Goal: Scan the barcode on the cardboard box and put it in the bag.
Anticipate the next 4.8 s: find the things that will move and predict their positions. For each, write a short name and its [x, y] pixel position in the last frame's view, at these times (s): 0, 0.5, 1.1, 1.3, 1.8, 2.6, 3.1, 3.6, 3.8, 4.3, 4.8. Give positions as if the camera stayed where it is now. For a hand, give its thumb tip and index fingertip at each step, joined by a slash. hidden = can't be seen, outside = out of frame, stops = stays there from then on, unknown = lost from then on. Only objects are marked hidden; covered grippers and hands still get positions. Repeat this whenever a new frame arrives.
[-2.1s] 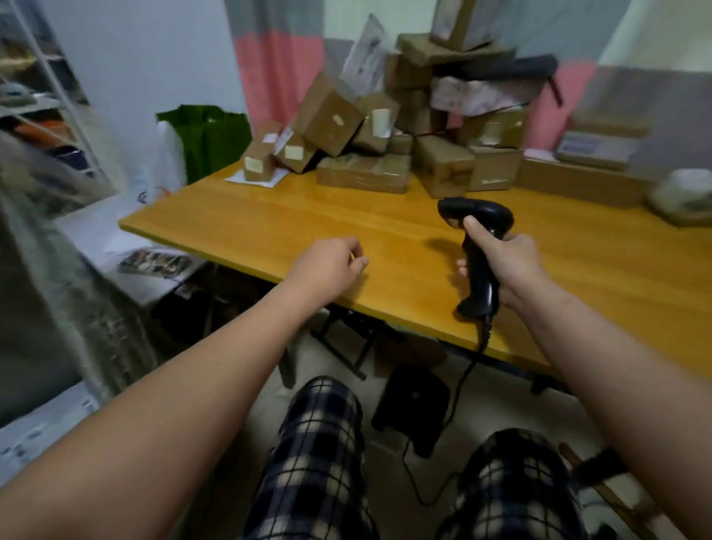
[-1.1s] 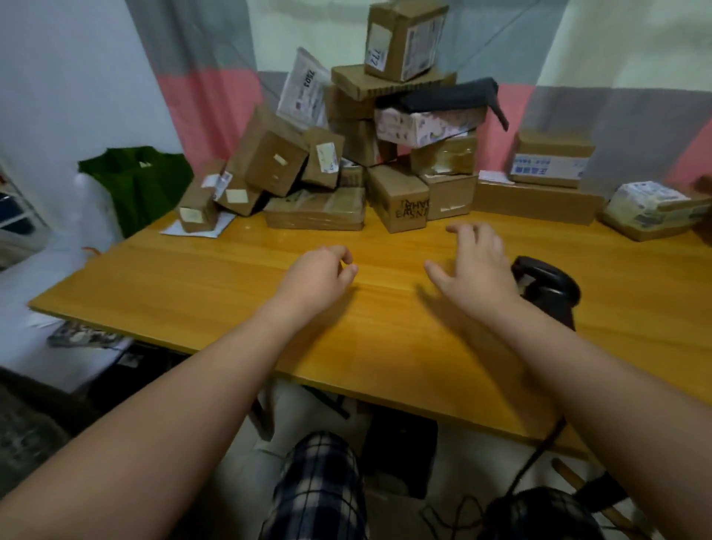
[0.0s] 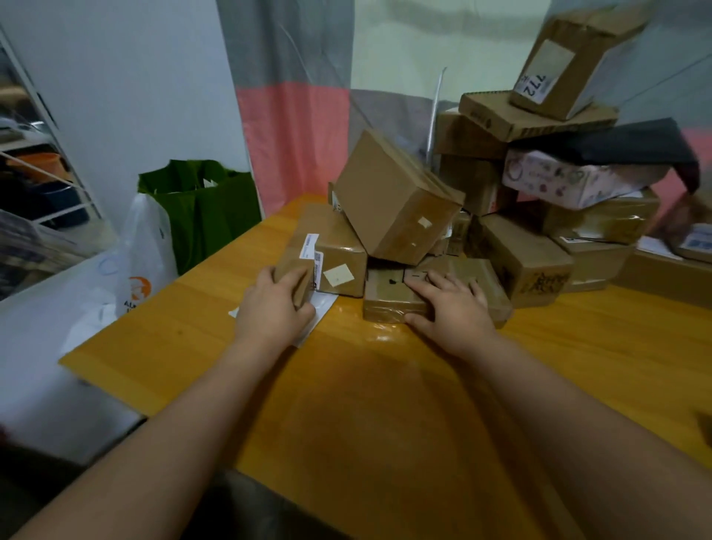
long narrow cardboard box: [296, 265] [351, 376] [454, 396] outside outside outside outside outside outside hidden hidden
flat cardboard box labelled 122: [434, 292] [555, 419] outside outside stops
left hand: [309, 299]/[301, 260] [362, 422]/[347, 357] [389, 430]/[335, 361] [468, 485]/[429, 413] outside/[675, 418] [608, 521]/[595, 399] [508, 520]/[549, 446] [546, 513]/[579, 427] [553, 508]/[588, 420] outside outside
right hand: [403, 308]/[406, 269] [499, 436]/[497, 370] [601, 495]/[585, 427] [657, 484]/[669, 393] outside outside outside outside outside outside outside

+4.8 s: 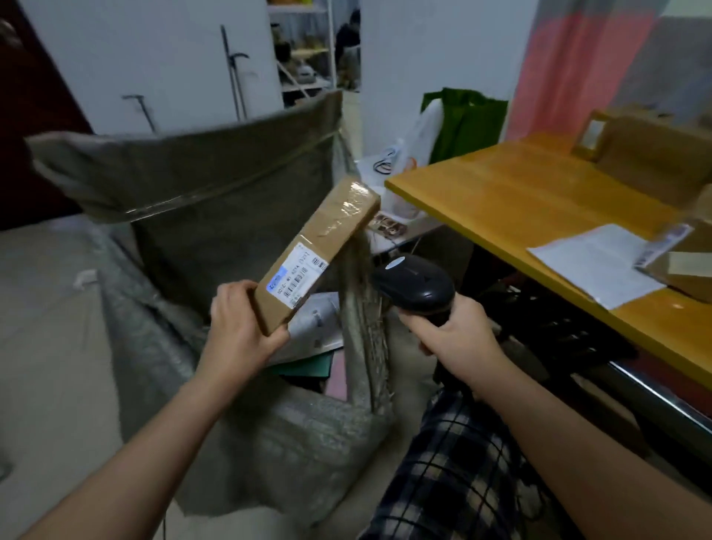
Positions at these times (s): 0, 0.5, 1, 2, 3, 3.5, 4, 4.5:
black barcode scanner: [419, 296] [375, 296] [398, 293] outside outside outside outside outside
long narrow cardboard box: [313, 256] [278, 304] [267, 319] hidden [284, 304] stops
small cardboard box with red writing on its label: [681, 256] hidden hidden outside outside outside outside outside
left hand: [288, 326]/[254, 290] [270, 349]/[242, 329] [314, 299]/[303, 286] outside/[708, 194] [691, 250]/[675, 248] outside/[686, 214] [711, 297]/[678, 210] [710, 296]/[677, 210]
right hand: [399, 312]/[404, 303] [363, 309]/[374, 307] [385, 304]/[395, 303] outside outside outside outside outside

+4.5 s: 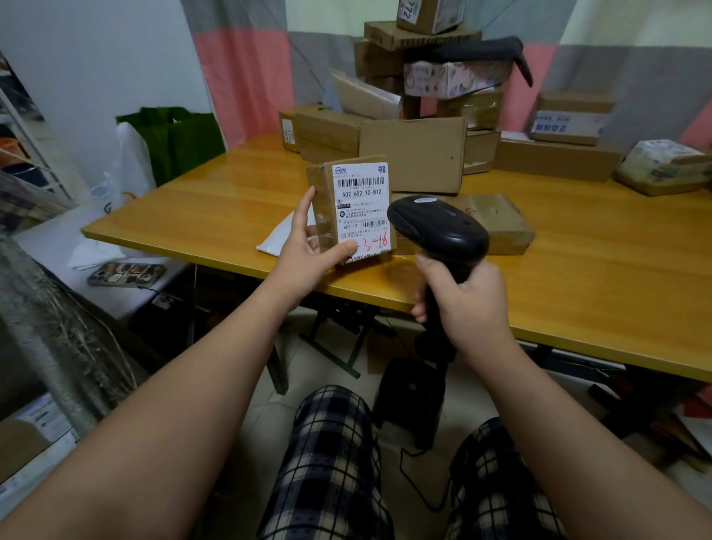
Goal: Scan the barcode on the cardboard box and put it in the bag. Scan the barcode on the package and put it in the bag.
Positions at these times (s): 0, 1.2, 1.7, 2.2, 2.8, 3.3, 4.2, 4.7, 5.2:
black barcode scanner: [443, 252] [111, 375] [204, 323] [400, 249] [416, 254] [412, 254] [401, 232] [385, 231] [316, 248]
small cardboard box with red writing on its label: [352, 209] [3, 425] [41, 426] stops
white plastic mailer: [278, 235] [278, 235] [278, 235] [319, 230] [296, 216] [313, 213] [330, 220] [322, 222] [242, 247]
left hand: [354, 245]/[314, 188] [28, 437]/outside [121, 353]/[100, 323] [334, 271]/[311, 229] [270, 228]/[255, 214] [259, 208]/[263, 215] [296, 234]/[296, 237] [291, 232]/[288, 234] [216, 279]/[219, 279]
right hand: [416, 254]/[416, 272] [98, 396]/[106, 395] [187, 339]/[198, 336] [379, 252]/[384, 260] [397, 256]/[396, 269] [390, 257]/[392, 270] [374, 242]/[386, 233] [358, 240]/[371, 250] [291, 280]/[304, 233]

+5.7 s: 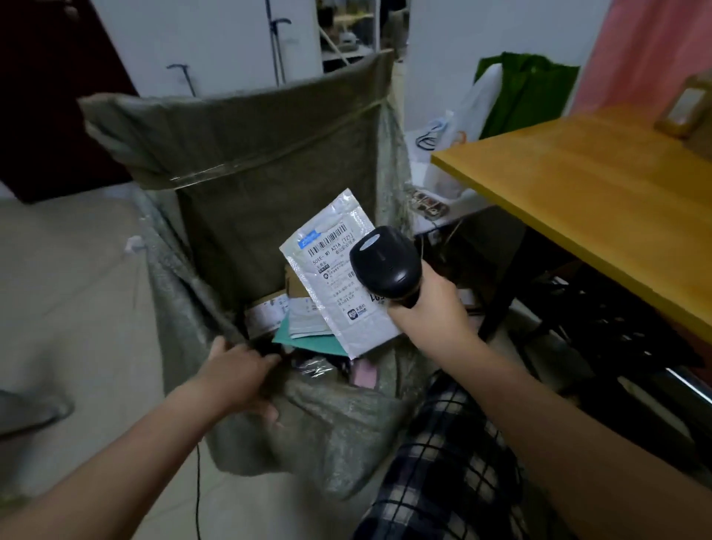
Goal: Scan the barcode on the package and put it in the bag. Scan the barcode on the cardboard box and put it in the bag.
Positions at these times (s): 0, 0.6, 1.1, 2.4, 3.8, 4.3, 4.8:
black barcode scanner: [387, 266] [263, 341] [353, 305] outside outside outside outside
white plastic mailer: [339, 273] [207, 324] [216, 346] stops
large grey-green woven sack: [284, 267] [272, 264] [274, 278] [521, 227] stops
left hand: [278, 415]/[277, 362] [239, 406]/[232, 400] [318, 372]/[301, 353] outside outside outside outside
right hand: [390, 302]/[388, 266] [278, 365]/[275, 347] [363, 333]/[359, 312] outside outside outside outside

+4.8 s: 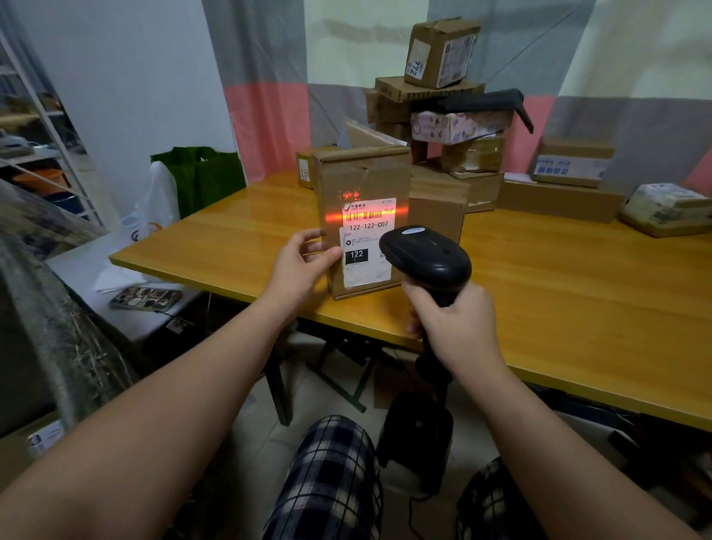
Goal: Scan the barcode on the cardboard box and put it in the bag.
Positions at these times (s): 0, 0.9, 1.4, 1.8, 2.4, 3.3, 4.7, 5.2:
black barcode scanner: [428, 274] [399, 290] [84, 415] outside [4, 499] [486, 244] [460, 215] [433, 264]
flat cardboard box labelled 122: [364, 220] [299, 236] outside outside outside hidden hidden hidden
large cardboard box labelled 15H: [437, 206] [437, 206] hidden hidden hidden [415, 206] [387, 226] [356, 245]
left hand: [338, 249]/[323, 228] [282, 272]/[277, 265] outside outside outside [403, 240]/[396, 207] [378, 200]/[360, 209] [365, 232]/[334, 204]
right hand: [404, 280]/[406, 291] [365, 312]/[380, 291] [71, 457]/[78, 417] outside [3, 534]/[10, 501] [464, 230]/[467, 245] [443, 199]/[429, 210] [417, 236]/[420, 254]

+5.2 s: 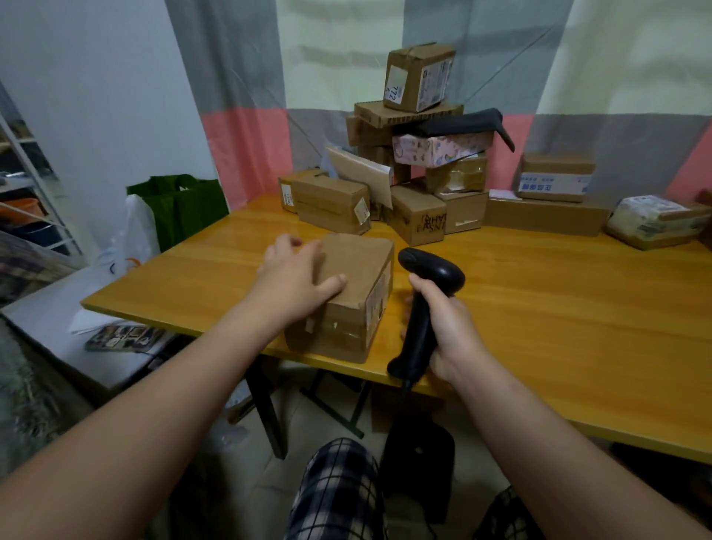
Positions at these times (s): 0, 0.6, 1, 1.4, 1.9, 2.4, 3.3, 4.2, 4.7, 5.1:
black barcode scanner: [425, 298] [411, 311] [413, 302] [474, 269] [478, 309] [468, 318] [255, 305] outside outside outside
large cardboard box labelled 15H: [343, 295] [331, 295] [332, 279] [397, 258] [414, 265] [415, 266] [135, 314] outside outside outside
large grey-green woven sack: [28, 406] [28, 406] [28, 406] [28, 406] [28, 406] [28, 406] [28, 406] [28, 406] [28, 406] outside
left hand: [352, 270]/[319, 239] [344, 316]/[293, 247] [342, 300]/[279, 231] [399, 238]/[379, 196] [392, 218]/[391, 206] [391, 218]/[392, 207] [111, 339]/[76, 319] outside outside outside
right hand: [407, 272]/[411, 286] [389, 301]/[392, 294] [386, 291]/[391, 275] [447, 249]/[449, 247] [451, 318]/[458, 343] [439, 328]/[444, 348] [224, 332]/[239, 299] outside outside outside

